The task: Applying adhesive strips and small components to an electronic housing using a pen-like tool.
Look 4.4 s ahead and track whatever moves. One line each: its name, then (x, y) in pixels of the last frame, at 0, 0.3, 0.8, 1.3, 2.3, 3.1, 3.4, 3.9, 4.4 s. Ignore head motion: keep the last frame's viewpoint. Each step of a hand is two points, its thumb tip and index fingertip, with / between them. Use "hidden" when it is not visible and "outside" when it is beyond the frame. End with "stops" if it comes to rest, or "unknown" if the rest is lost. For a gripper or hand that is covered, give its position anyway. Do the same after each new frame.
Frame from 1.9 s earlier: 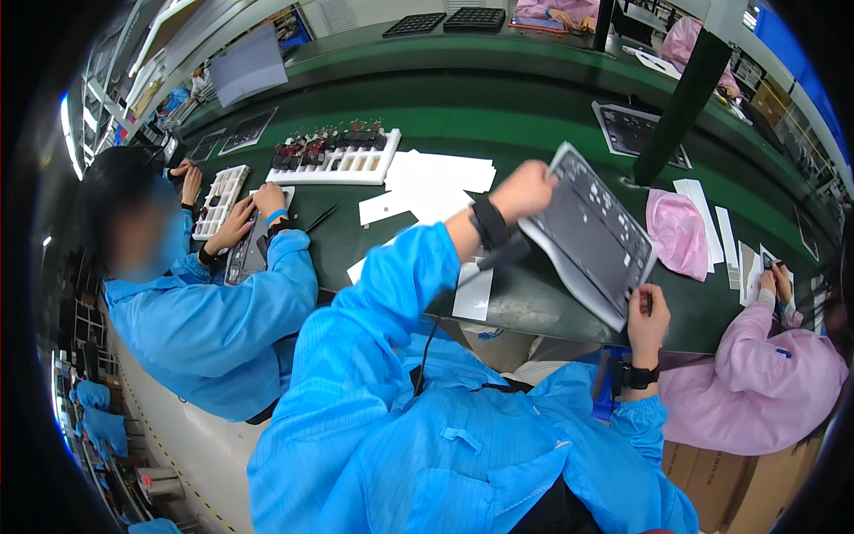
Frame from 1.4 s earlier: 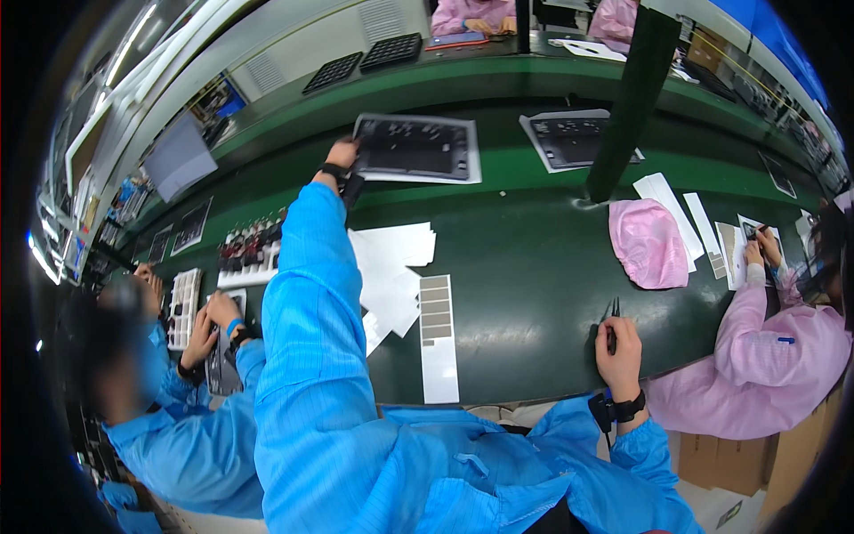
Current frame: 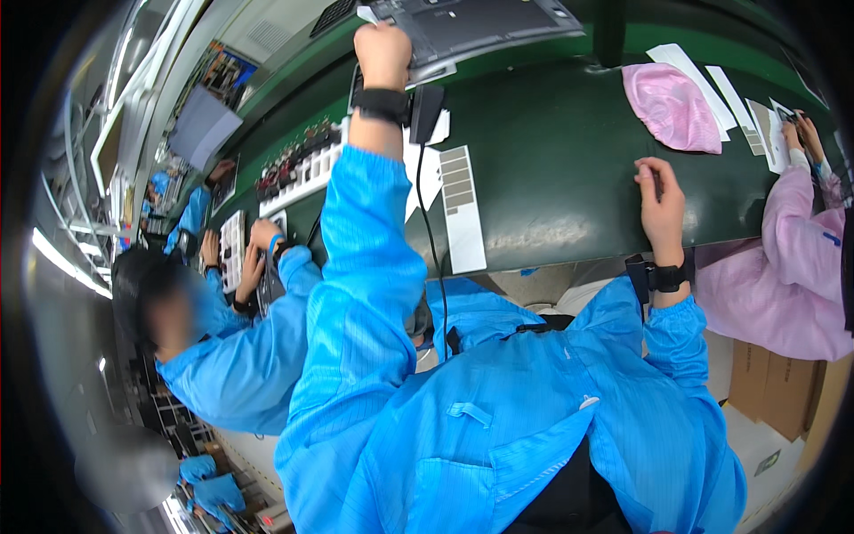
dark tablet housing on white liner: (480, 24) (526, 168) (575, 211) (575, 178) stops
black tweezers: hidden hidden (691, 208) (675, 202) hidden (498, 204) (497, 207) (513, 195) (561, 192)
white sheet of grey adhesive strips: (462, 208) (462, 208) (462, 208) (462, 208) (452, 215) (469, 220) (475, 222) (478, 221) (454, 207)
left hand: (389, 26)/(399, 32) (449, 161)/(450, 159) (523, 252)/(502, 221) (517, 202)/(501, 169) (445, 234)/(438, 203) unknown
right hand: (644, 168)/(641, 163) (658, 165)/(654, 155) (680, 201)/(681, 189) (668, 193)/(673, 182) (654, 203)/(662, 175) (482, 204)/(494, 210) (482, 204)/(495, 213) (493, 192)/(495, 187) (547, 186)/(548, 187)

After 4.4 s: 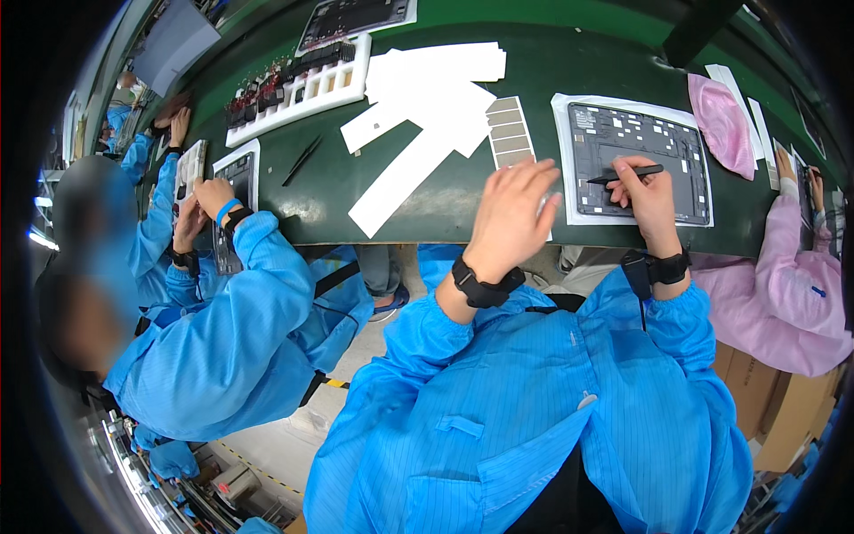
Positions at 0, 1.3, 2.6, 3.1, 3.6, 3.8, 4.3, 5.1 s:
black tweezers: (627, 175) (599, 167) (706, 178) (724, 202) (722, 202) (724, 203) (745, 208) (570, 139)
left hand: (550, 197)/(552, 169) (524, 190)/(513, 156) (492, 180)/(497, 153) (671, 241)/(685, 218) (666, 240)/(678, 211) (679, 239)/(688, 206) (689, 236)/(689, 201) (528, 190)/(511, 149)
right hand: (617, 164)/(612, 165) (588, 155)/(583, 167) (708, 165)/(698, 161) (721, 189)/(712, 188) (718, 191)/(713, 189) (719, 191)/(715, 189) (750, 194)/(741, 189) (558, 125)/(556, 137)

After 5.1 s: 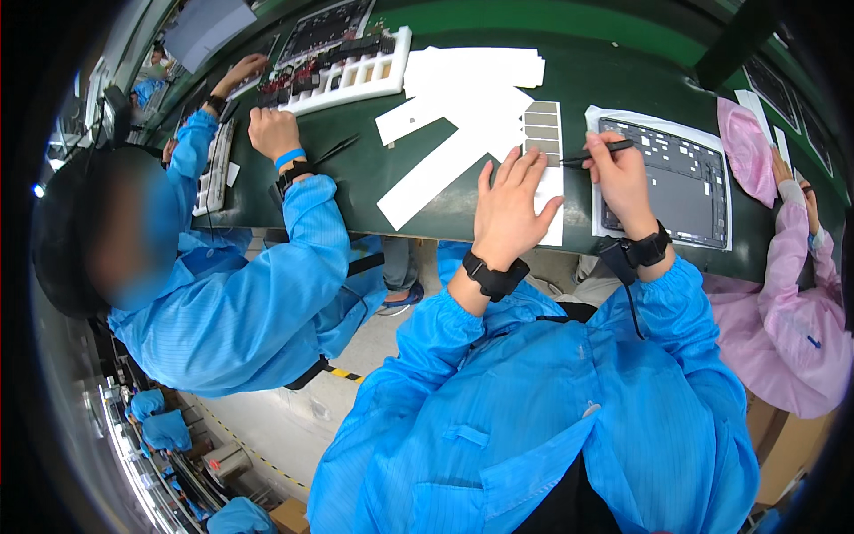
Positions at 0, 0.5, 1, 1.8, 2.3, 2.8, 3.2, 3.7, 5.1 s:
dark tablet housing on white liner: (663, 180) (663, 180) (663, 180) (663, 180) (663, 180) (663, 180) (663, 180) (666, 182) outside
black tweezers: (599, 152) (599, 154) (606, 151) (750, 187) (737, 176) (736, 174) (747, 179) (729, 210) (726, 216)
left hand: (555, 199)/(541, 157) (558, 202)/(544, 160) (558, 200)/(544, 159) (683, 225)/(682, 198) (687, 216)/(696, 186) (698, 212)/(702, 185) (706, 206)/(702, 178) (597, 167)/(582, 164) outside
right hand: (589, 138)/(586, 149) (590, 140)/(585, 152) (591, 139)/(586, 138) (747, 175)/(742, 172) (732, 166)/(728, 168) (730, 167)/(728, 167) (742, 167)/(737, 170) (723, 206)/(726, 196) (717, 214)/(719, 211)

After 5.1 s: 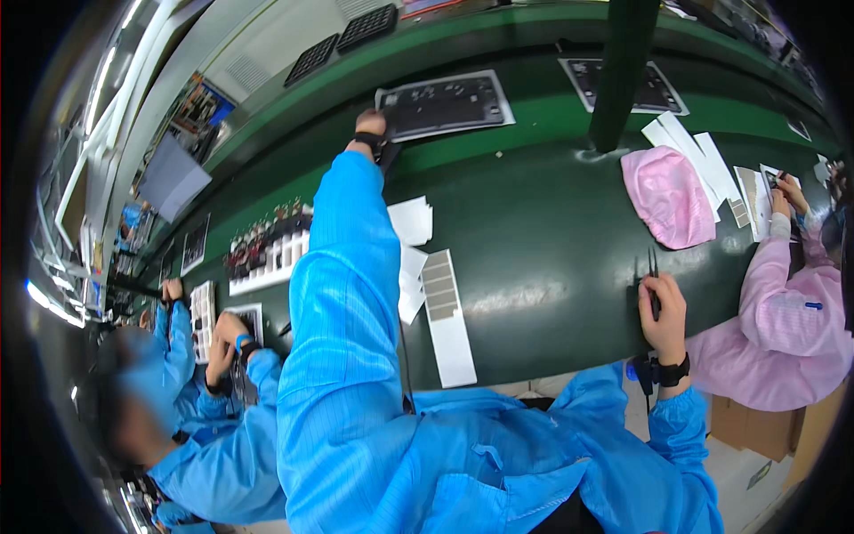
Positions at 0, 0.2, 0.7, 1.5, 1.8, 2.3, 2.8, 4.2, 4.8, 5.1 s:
dark tablet housing on white liner: (443, 105) (400, 132) (400, 132) (400, 132) (400, 132) (400, 132) hidden hidden hidden hidden
dark tablet housing on white liner: (632, 87) (632, 87) (641, 88) (496, 277) (559, 299) (542, 305) stops
black tweezers: (654, 283) (658, 290) (653, 289) (658, 274) (656, 293) (667, 295) (499, 296) (496, 301) (538, 310) (536, 317)
white sheet of grey adhesive strips: (447, 318) (447, 318) (447, 318) (447, 318) (447, 318) (447, 318) (454, 324) (435, 343) (423, 354) (423, 354)
left hand: (371, 110)/(370, 112) (416, 92)/(406, 93) (576, 86)/(570, 89) (389, 243)/(390, 237) (493, 299)/(485, 282) (447, 330)/(441, 307) (475, 343)/(447, 301) (479, 333)/(454, 304) (472, 335)/(467, 310) (477, 337)/(471, 313)
right hand: (643, 286)/(645, 281) (649, 297)/(651, 289) (644, 300)/(646, 290) (655, 279)/(647, 263) (647, 292)/(651, 277) (647, 317)/(663, 260) (483, 291)/(480, 295) (479, 299)/(479, 294) (521, 303)/(520, 299) (516, 312)/(516, 309)

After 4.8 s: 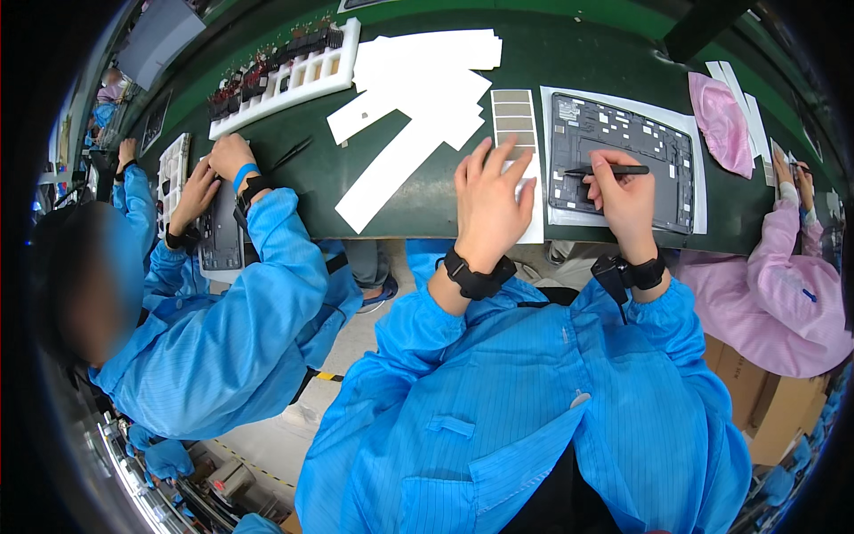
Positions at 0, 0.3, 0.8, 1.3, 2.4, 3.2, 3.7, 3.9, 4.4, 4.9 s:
black tweezers: (608, 171) (603, 178) (602, 181) (606, 183) (609, 167) (603, 179) (587, 154) (569, 155) (588, 140) (611, 151)
left hand: (529, 184)/(529, 154) (534, 187)/(532, 158) (533, 187)/(531, 159) (567, 204)/(563, 173) (521, 188)/(516, 153) unknown
right hand: (594, 158)/(588, 157) (585, 167)/(581, 167) (586, 169)/(581, 169) (590, 169)/(585, 176) (599, 155)/(593, 160) (590, 170)/(586, 176) (571, 145)/(567, 152) (553, 147)/(551, 155) (578, 129)/(567, 125) (603, 140)/(593, 138)

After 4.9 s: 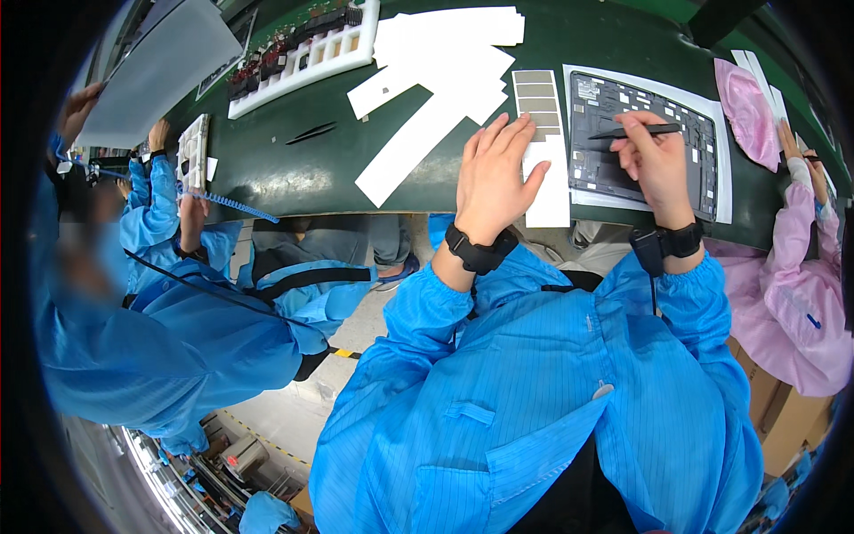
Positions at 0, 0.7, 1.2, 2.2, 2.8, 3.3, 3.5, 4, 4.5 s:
black tweezers: (636, 131) (590, 128) (643, 116) (734, 203) (733, 200) (758, 183) (695, 137) (575, 126) (579, 123)
left hand: (542, 164)/(532, 127) (547, 166)/(534, 127) (544, 163)/(534, 125) (689, 222)/(701, 194) (698, 226)/(708, 192) (710, 229)/(709, 194) (640, 208)/(636, 203) (542, 166)/(527, 128) (544, 166)/(528, 128)
right hand: (628, 119)/(617, 117) (575, 119)/(573, 127) (634, 101)/(622, 97) (729, 190)/(722, 184) (725, 188)/(720, 186) (760, 167)/(749, 164) (692, 121)/(680, 126) (559, 117)/(560, 128) (564, 115)/(561, 121)

